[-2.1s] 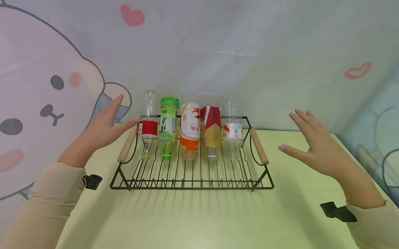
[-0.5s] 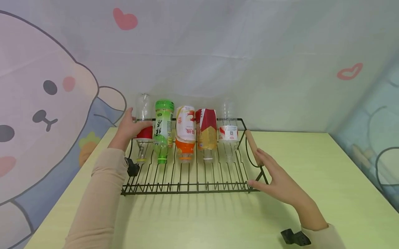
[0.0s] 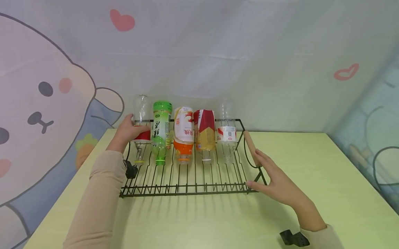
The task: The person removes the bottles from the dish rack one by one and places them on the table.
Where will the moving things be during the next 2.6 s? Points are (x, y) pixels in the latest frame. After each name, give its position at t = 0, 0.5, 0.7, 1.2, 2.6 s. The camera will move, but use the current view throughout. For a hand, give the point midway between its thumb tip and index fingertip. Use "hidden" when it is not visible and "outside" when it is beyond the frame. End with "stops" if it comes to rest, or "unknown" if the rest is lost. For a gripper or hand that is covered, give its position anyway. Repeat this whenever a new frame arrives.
clear bottle with red label and yellow neck ring: (142, 130) (143, 130) (143, 129) (142, 121) hidden
left hand: (145, 121) (144, 121) (144, 120) (144, 112) unknown

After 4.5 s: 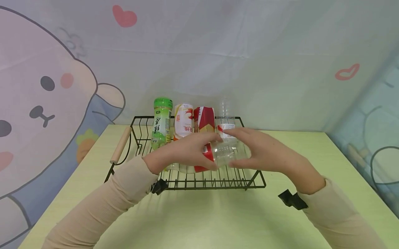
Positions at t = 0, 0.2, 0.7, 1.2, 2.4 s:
clear bottle with red label and yellow neck ring: (211, 154) (211, 155) (213, 159) (215, 160) (241, 138)
left hand: (218, 153) (218, 154) (220, 156) (221, 158) (201, 125)
right hand: (224, 146) (224, 150) (224, 156) (226, 158) (254, 142)

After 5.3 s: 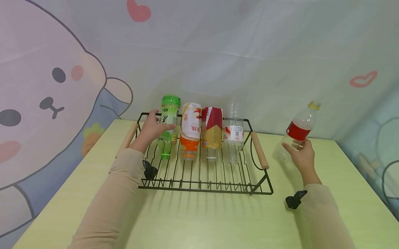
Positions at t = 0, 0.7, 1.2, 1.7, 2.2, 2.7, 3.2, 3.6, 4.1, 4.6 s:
green tea bottle: (169, 125) (169, 125) (169, 124) (168, 124) (169, 125) (168, 116) (171, 108) (175, 102) (186, 108) hidden
left hand: (166, 117) (168, 121) (169, 123) (170, 127) (170, 128) (170, 121) (171, 115) (174, 109) (182, 116) unknown

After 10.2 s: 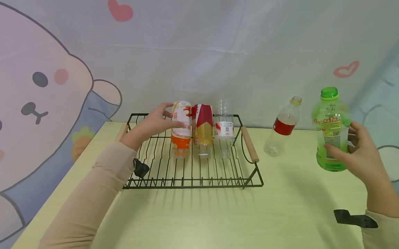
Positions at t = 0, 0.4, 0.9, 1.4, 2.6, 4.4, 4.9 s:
green tea bottle: (332, 131) (351, 140) (369, 154) (370, 166) (366, 175) (371, 179) (371, 179)
bottle with white and orange label: (181, 129) (181, 129) (181, 129) (181, 129) (181, 129) (180, 117) (184, 118)
left hand: (178, 114) (174, 113) (172, 112) (172, 117) (177, 124) (175, 119) (178, 118)
right hand: (325, 131) (342, 138) (357, 150) (364, 160) (361, 168) unknown

